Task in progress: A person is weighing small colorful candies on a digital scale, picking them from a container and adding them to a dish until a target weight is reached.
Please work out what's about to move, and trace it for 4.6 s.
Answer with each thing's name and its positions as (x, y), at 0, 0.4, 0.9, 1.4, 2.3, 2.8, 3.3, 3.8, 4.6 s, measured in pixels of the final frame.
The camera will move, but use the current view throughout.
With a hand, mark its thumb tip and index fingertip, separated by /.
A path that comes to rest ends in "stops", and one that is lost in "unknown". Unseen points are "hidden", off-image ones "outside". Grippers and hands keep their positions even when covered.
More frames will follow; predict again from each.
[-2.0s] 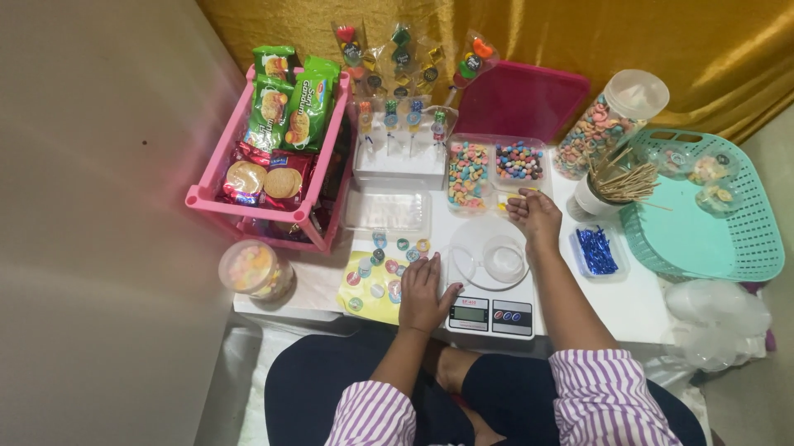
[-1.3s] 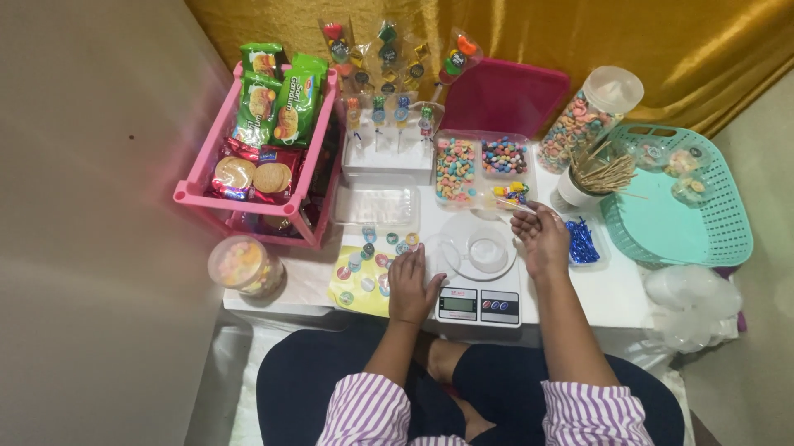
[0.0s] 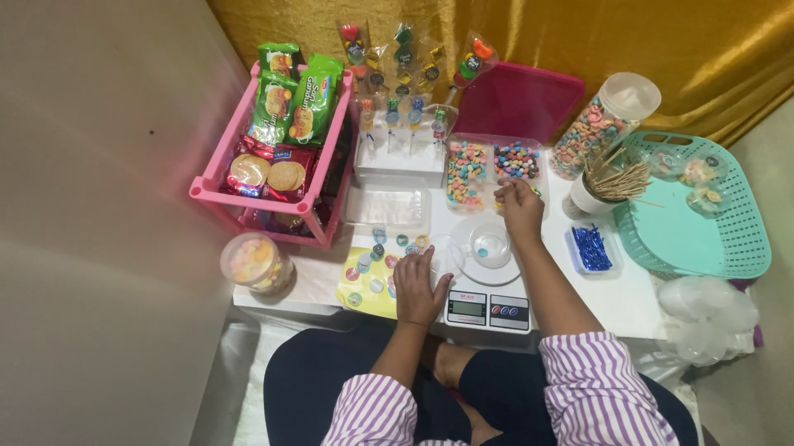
clear plastic spoon: (486, 196) (485, 199) (490, 203) (509, 209) (514, 237) (492, 199) (490, 198) stops
right hand: (509, 185)/(499, 184) (520, 194)/(511, 188) (532, 199)/(521, 193) (555, 213)/(543, 208) (551, 229)/(537, 235) (514, 192)/(507, 189) (524, 194)/(513, 188) (527, 196)/(517, 189) (521, 197)/(511, 192)

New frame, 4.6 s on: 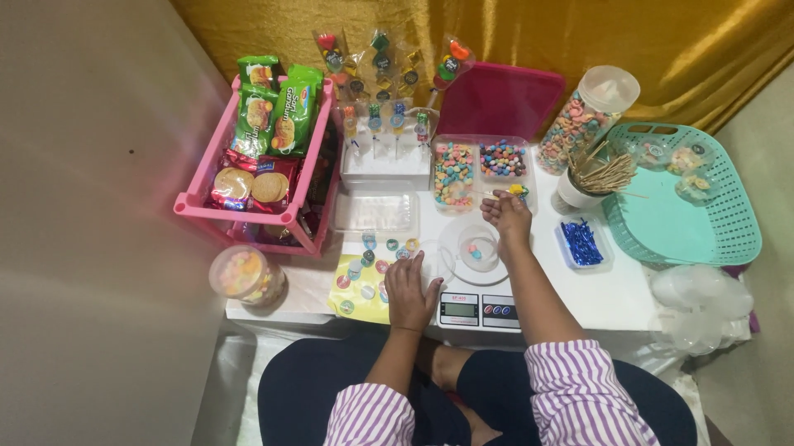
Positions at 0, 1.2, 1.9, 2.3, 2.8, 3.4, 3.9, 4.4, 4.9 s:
clear plastic spoon: (471, 202) (503, 221) (494, 246) (503, 223) (477, 196) (478, 203) (497, 206) (506, 243) (500, 251)
right hand: (506, 196)/(495, 192) (552, 209)/(541, 208) (520, 236)/(508, 239) (541, 219)/(527, 222) (498, 188)/(492, 185) (515, 197)/(506, 192) (542, 205)/(532, 201) (539, 231)/(529, 234) (526, 233)/(515, 238)

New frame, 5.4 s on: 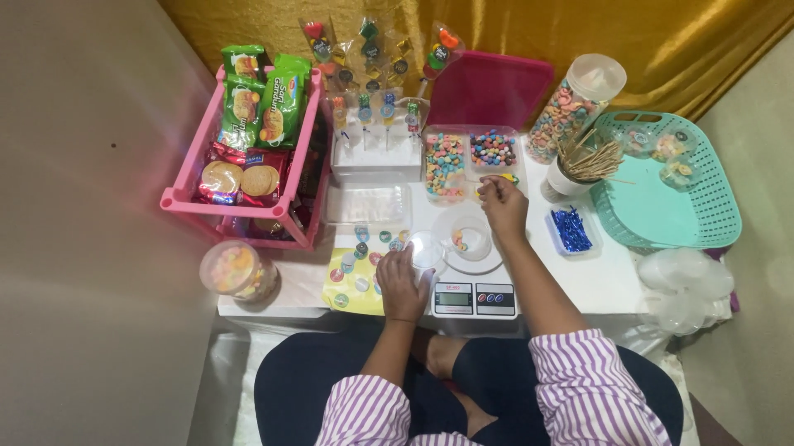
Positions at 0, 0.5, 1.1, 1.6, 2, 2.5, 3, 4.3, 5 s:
clear plastic spoon: (466, 190) (468, 191) (463, 191) (469, 193) (471, 192) (470, 192) (481, 193) (497, 219) (457, 182)
right hand: (489, 185)/(482, 182) (500, 187)/(493, 182) (495, 187)/(487, 182) (504, 187)/(497, 183) (505, 188)/(498, 183) (506, 189)/(498, 184) (522, 194)/(513, 189) (529, 212)/(519, 211) (475, 182)/(470, 177)

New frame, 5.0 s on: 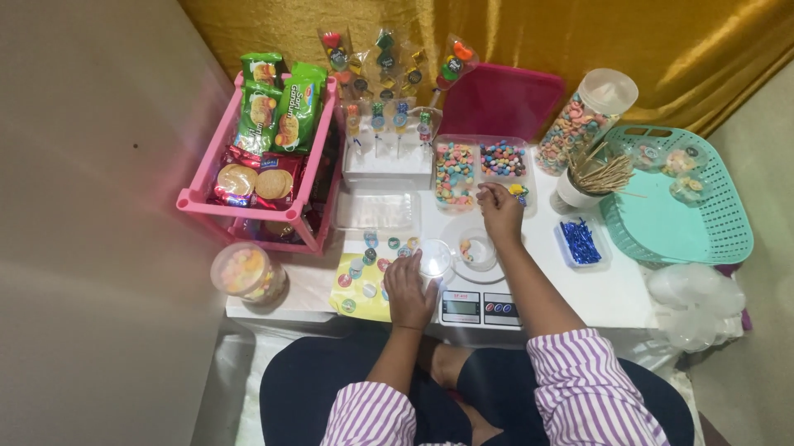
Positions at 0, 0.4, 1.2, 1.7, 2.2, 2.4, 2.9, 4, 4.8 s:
clear plastic spoon: (468, 192) (470, 200) (483, 205) (511, 231) (504, 251) (501, 253) (506, 249) (461, 199) (477, 200)
right hand: (486, 192)/(482, 187) (500, 197)/(493, 192) (518, 204)/(512, 199) (559, 224)/(550, 220) (535, 256)/(527, 254) (528, 263)/(521, 260) (535, 257)/(526, 254) (475, 206)/(470, 202) (505, 197)/(497, 195)

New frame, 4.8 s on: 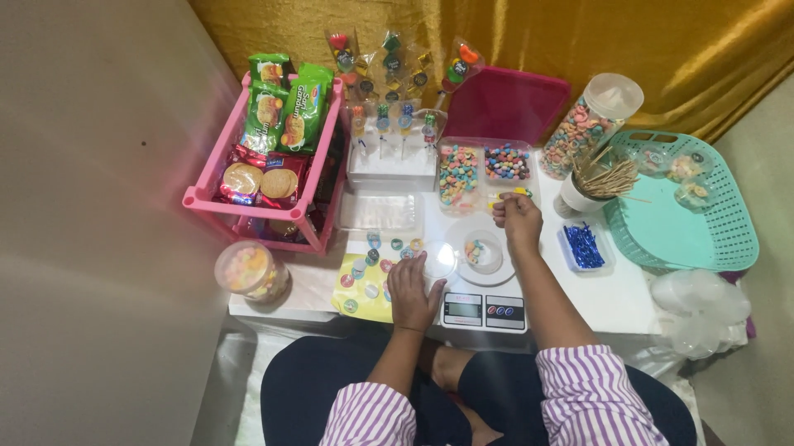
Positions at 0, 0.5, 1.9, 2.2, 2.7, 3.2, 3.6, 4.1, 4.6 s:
clear plastic spoon: (481, 202) (477, 208) (506, 255) (500, 256) (485, 203) (480, 202) (494, 207) (521, 234) (505, 252)
right hand: (509, 199)/(501, 196) (508, 205)/(500, 200) (530, 262)/(524, 259) (523, 263)/(517, 262) (509, 205)/(504, 203) (513, 200)/(506, 194) (531, 204)/(522, 199) (565, 231)/(555, 233) (526, 254)/(520, 255)

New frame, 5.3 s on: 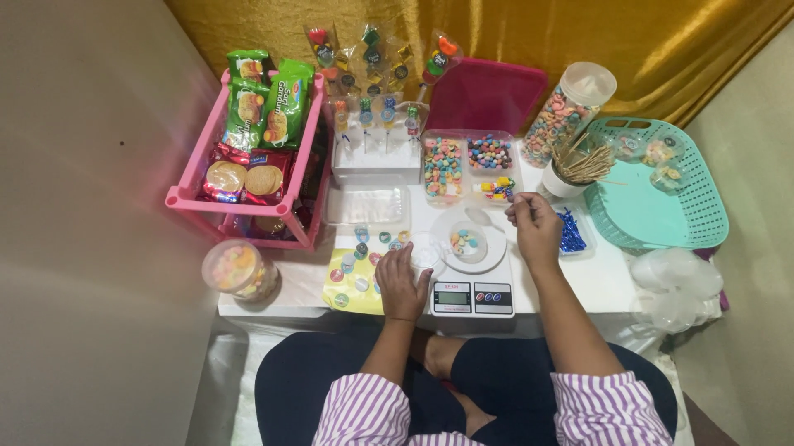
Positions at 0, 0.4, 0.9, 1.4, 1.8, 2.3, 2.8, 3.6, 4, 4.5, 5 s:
clear plastic spoon: (490, 214) (462, 189) (459, 194) (476, 197) (498, 211) (496, 229) (494, 224) (458, 194) (465, 193) (477, 196) (498, 217)
right hand: (519, 202)/(508, 203) (487, 184)/(479, 182) (493, 190)/(486, 185) (518, 191)/(505, 190) (546, 193)/(531, 199) (511, 209)/(504, 217) (506, 199)/(500, 209) (488, 187)/(479, 185) (502, 190)/(493, 187) (517, 193)/(507, 191) (544, 205)/(532, 208)

